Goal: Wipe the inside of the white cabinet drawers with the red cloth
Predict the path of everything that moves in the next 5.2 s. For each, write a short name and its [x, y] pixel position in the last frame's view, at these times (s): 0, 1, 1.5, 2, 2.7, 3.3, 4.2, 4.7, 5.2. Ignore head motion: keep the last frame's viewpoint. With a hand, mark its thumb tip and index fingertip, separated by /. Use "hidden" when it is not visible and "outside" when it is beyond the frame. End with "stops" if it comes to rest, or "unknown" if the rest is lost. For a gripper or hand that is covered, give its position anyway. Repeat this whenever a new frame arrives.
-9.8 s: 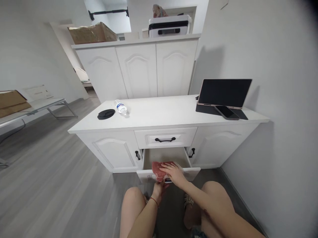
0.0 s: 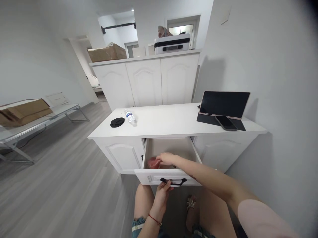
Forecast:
red cloth with cream trim: [155, 163] [156, 163] [156, 164] [157, 163] [155, 162] [155, 151] [167, 149] [175, 147] [183, 161]
right hand: [161, 165]/[156, 162] [164, 172]/[159, 169] [163, 172]/[160, 168] [163, 171]/[159, 167] [159, 173]/[151, 164] [157, 160]/[152, 152] unknown

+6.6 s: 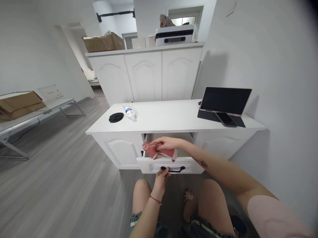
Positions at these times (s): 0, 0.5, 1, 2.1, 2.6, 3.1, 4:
red cloth with cream trim: [158, 150] [141, 158] [160, 155] [200, 161] [174, 156] [150, 157] [165, 170]
white drawer with black handle: [172, 161] hidden hidden [171, 157] stops
right hand: [157, 149]/[149, 147] [146, 158]/[138, 154] [166, 159]/[159, 154] [199, 169]/[191, 163] [173, 166]/[166, 160] [151, 168]/[142, 163] [165, 173]/[160, 176]

